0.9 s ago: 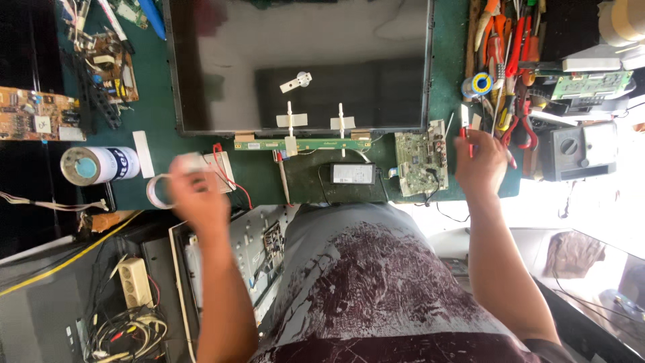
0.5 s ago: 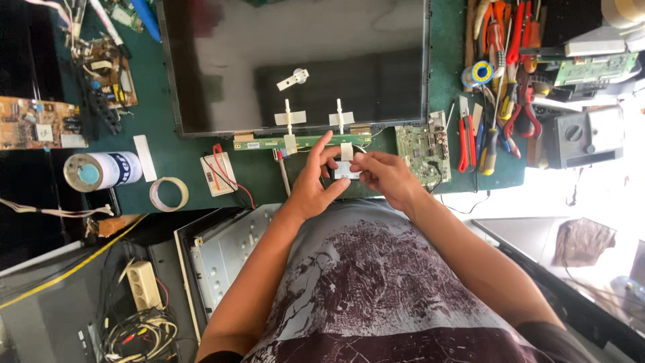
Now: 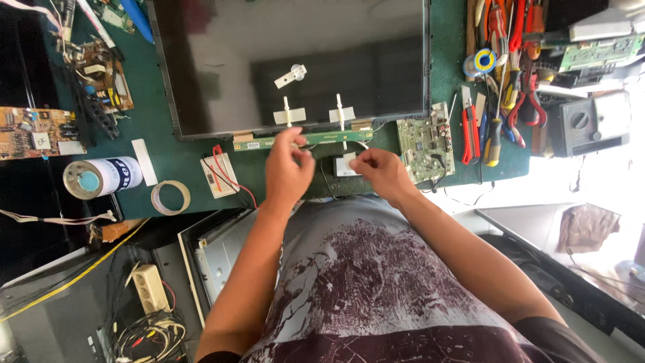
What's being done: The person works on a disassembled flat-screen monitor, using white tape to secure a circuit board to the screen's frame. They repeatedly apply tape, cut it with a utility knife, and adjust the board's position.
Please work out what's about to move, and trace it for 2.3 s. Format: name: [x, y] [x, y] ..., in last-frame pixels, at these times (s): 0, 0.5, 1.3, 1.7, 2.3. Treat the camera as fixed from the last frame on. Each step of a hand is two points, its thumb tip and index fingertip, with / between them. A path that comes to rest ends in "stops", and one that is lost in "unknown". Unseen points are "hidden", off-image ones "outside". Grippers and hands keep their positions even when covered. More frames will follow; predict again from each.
piece of white tape: [350, 158] [348, 144] stops
left hand: [309, 156]/[305, 135] [338, 153]/[339, 148] [347, 137]/[343, 147] stops
right hand: [352, 165]/[354, 168] [350, 147]/[353, 154] [351, 147]/[353, 156] [348, 149]/[351, 156] [353, 140]/[354, 150]

